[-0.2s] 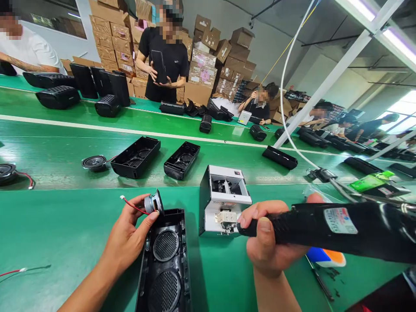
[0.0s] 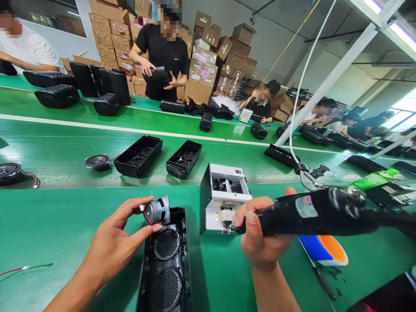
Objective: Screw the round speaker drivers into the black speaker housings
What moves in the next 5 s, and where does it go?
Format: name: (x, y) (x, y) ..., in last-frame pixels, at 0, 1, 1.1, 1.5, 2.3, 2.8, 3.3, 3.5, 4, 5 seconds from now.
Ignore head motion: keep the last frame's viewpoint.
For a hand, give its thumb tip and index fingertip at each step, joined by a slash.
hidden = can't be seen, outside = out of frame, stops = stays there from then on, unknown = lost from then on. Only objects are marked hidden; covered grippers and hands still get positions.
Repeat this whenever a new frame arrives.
black electric screwdriver: (304, 214) (310, 234) (312, 235) (335, 241) (308, 214) (288, 204) (229, 186) (217, 184) (216, 186) (217, 195)
black speaker housing: (166, 263) (166, 263) (166, 263) (166, 263) (166, 263) (166, 263) (169, 252) (166, 249) (169, 252) (168, 253)
small round speaker driver: (157, 211) (169, 253) (169, 248) (169, 239) (168, 240) (167, 241) (169, 242) (168, 243) stops
left hand: (160, 220)/(152, 202) (158, 271)/(178, 251) (158, 264)/(174, 245) (166, 254)/(180, 227) (224, 191)/(228, 176) (157, 259)/(168, 228) (157, 250)/(169, 230) (155, 254)/(168, 233) (154, 256)/(168, 235) (157, 253)/(170, 232)
right hand: (250, 208)/(292, 186) (284, 226)/(316, 189) (288, 230)/(319, 192) (311, 232)/(338, 197) (253, 208)/(291, 187) (248, 208)/(271, 187) (195, 193)/(225, 166) (187, 193)/(212, 167) (186, 195)/(211, 169) (180, 211)/(191, 193)

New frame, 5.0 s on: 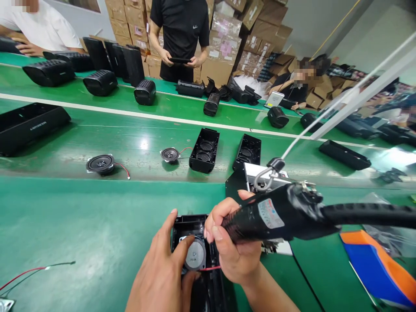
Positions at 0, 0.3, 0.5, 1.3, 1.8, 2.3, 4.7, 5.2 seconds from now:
black electric screwdriver: (270, 216) (252, 212) (243, 216) hidden hidden outside hidden hidden
black speaker housing: (195, 273) (197, 274) (198, 273) (198, 281) (192, 298) (193, 299) outside outside
larger round speaker driver: (5, 305) (5, 305) (5, 305) (5, 305) (5, 305) (5, 305) outside outside
left hand: (179, 261)/(193, 238) (181, 258)/(191, 237) (182, 254)/(190, 235) (191, 247)/(190, 243) (192, 258)/(193, 244) (193, 261)/(194, 247) outside unknown
right hand: (212, 227)/(228, 205) (205, 228)/(212, 222) (200, 229)/(220, 209) (337, 259)/outside unknown

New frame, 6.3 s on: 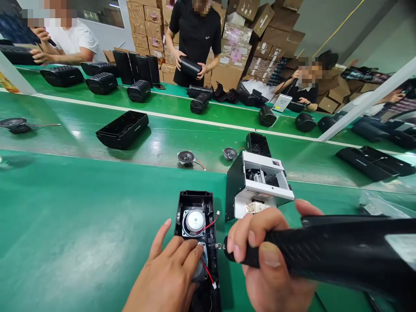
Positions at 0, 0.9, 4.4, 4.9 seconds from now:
black electric screwdriver: (338, 254) (311, 224) (323, 303) (305, 310)
larger round speaker driver: (197, 262) (199, 263) (202, 252) (204, 253)
left hand: (185, 274)/(207, 252) (181, 273)/(205, 252) (196, 236)/(197, 249) (198, 237)/(209, 223)
right hand: (266, 241)/(303, 208) (236, 226)/(260, 197) (248, 277)/(283, 246) (231, 282)/(253, 263)

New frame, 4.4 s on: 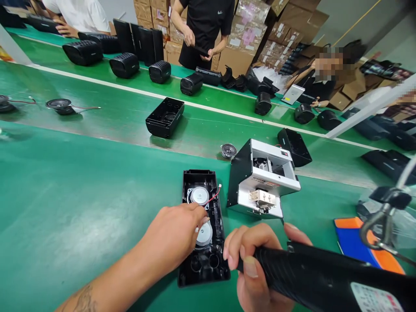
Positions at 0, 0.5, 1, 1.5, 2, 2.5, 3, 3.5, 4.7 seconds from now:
black electric screwdriver: (332, 282) (312, 286) (300, 255) outside outside (371, 202) (363, 311) (337, 303) (320, 311)
black speaker housing: (202, 227) (204, 227) (195, 222) (180, 223) (182, 231) (183, 239) (185, 239) stops
small round speaker driver: (199, 197) (199, 197) (199, 197) (179, 220) hidden hidden hidden hidden hidden
left hand: (198, 217)/(198, 230) (200, 218)/(211, 207) (174, 221)/(186, 232) (184, 239)/(199, 244) unknown
right hand: (254, 255)/(292, 229) (236, 258)/(261, 242) (239, 250)/(277, 219) (327, 205)/outside (333, 205)/outside (297, 198)/(341, 176) (291, 281)/(302, 273) (267, 271)/(314, 250) (256, 282)/(308, 260)

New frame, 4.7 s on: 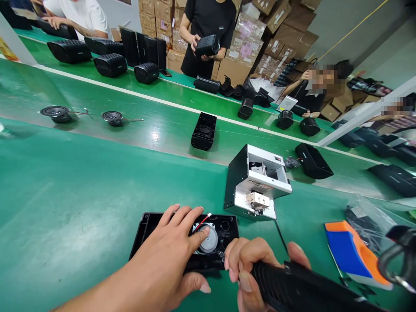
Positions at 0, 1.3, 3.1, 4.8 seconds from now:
black electric screwdriver: (306, 293) (397, 221) (287, 240) (413, 305)
black speaker housing: (185, 241) (201, 240) (200, 246) (208, 241)
small round speaker driver: hidden (206, 267) (211, 262) (223, 267)
larger round speaker driver: (206, 237) (200, 219) (200, 221) (204, 214)
left hand: (207, 286)/(211, 231) (188, 238)/(196, 210) (193, 267)/(200, 214) (219, 243)/(223, 257)
right hand: (251, 272)/(296, 250) (295, 196)/(353, 182) (226, 227)/(247, 208) (369, 270)/(351, 290)

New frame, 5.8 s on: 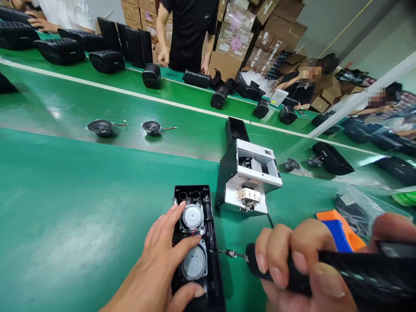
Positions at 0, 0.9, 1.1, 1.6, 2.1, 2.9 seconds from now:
black electric screwdriver: (341, 276) (271, 212) (271, 214) (250, 216) outside (321, 311)
black speaker housing: (196, 249) (197, 249) (196, 248) (192, 243) (195, 239) (198, 232)
small round speaker driver: (194, 261) (195, 263) (195, 262) (192, 260) (195, 251) (197, 243)
larger round speaker driver: (192, 217) (193, 217) (194, 216) (190, 216) (192, 212) (193, 205)
left hand: (182, 271)/(198, 243) (184, 272)/(198, 249) (184, 271)/(197, 249) (184, 260)/(194, 237) (190, 246)/(194, 226) (190, 239)/(195, 232)
right hand: (311, 249)/(304, 275) (210, 225)/(232, 199) (210, 225)/(230, 201) (208, 226)/(228, 209) (296, 193)/(383, 181) (278, 292)/(273, 306)

